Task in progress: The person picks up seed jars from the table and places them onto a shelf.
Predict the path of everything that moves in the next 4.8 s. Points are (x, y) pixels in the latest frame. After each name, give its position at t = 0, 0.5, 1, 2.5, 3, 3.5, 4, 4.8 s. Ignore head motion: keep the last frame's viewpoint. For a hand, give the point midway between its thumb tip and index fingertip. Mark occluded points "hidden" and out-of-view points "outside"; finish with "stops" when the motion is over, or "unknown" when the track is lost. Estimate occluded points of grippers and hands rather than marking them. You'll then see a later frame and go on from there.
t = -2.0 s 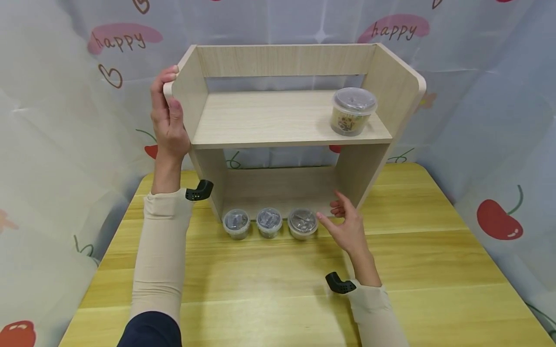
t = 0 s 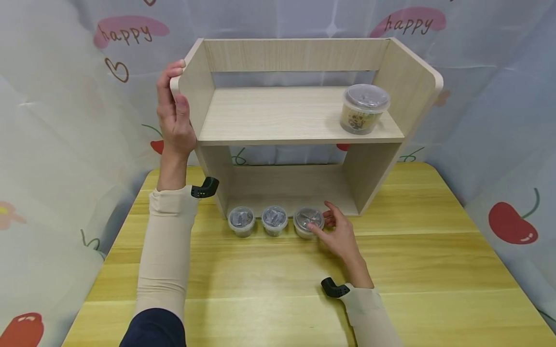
right hand: (319, 214) (316, 215) (314, 217) (311, 221) stops

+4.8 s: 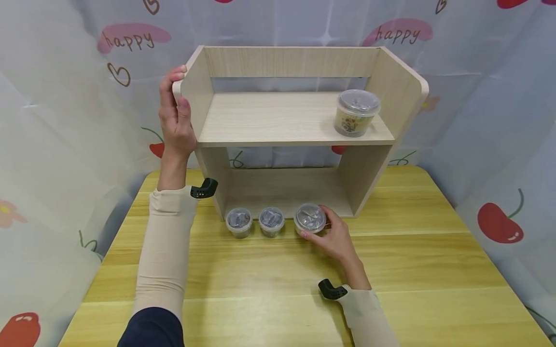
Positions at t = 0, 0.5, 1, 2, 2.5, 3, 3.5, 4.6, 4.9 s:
clear lidded jar of yellow seeds: (310, 221) (312, 220) (315, 217) (321, 216) (322, 214) (321, 212) (325, 206) (329, 195) (330, 193)
right hand: (312, 220) (314, 219) (317, 218) (324, 215) (324, 213) (325, 209) (328, 205) (334, 193) (334, 190)

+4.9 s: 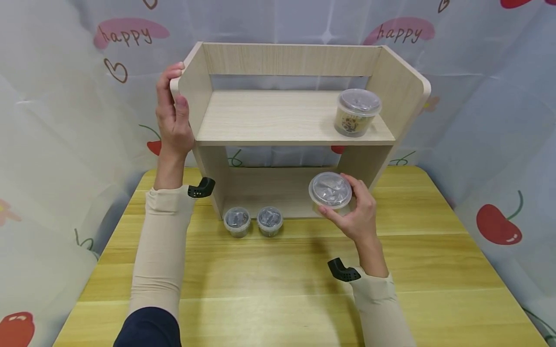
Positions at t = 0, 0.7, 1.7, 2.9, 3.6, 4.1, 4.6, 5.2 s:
clear lidded jar of yellow seeds: (329, 194) (336, 185) (340, 177) (344, 165) (342, 156) (339, 149) (335, 144) (330, 138)
right hand: (333, 191) (340, 181) (344, 173) (347, 161) (346, 150) (343, 142) (337, 137) (333, 130)

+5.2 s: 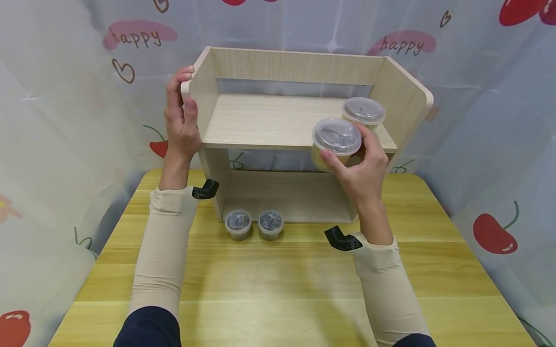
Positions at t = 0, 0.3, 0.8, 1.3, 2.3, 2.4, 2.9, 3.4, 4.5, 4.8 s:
clear lidded jar of yellow seeds: (335, 145) (334, 142) (326, 138) (322, 134) (315, 130) (314, 129) (310, 126) (308, 124) (301, 119) (299, 119)
right hand: (338, 137) (336, 135) (329, 131) (324, 129) (317, 124) (317, 123) (314, 120) (311, 117) (305, 113) (303, 112)

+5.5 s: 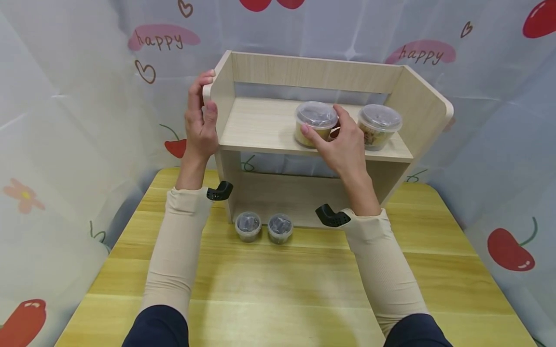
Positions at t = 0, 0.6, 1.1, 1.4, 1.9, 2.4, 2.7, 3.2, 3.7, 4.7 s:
right hand: (320, 118) (326, 120) (334, 128) (337, 134) (339, 147) (338, 163) (336, 173) (337, 182) (334, 191) (320, 198)

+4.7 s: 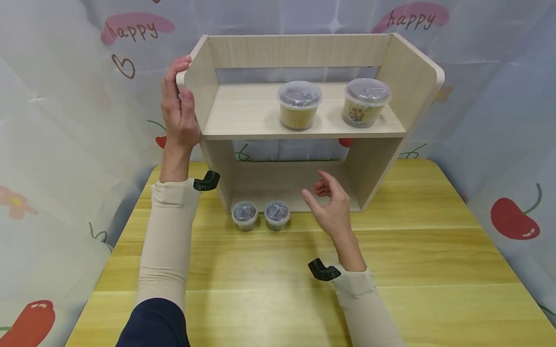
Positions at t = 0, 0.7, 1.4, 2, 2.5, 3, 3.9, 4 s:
right hand: (313, 182) (307, 188) (298, 192) (295, 197) (293, 202) (289, 206) (283, 211) (282, 212)

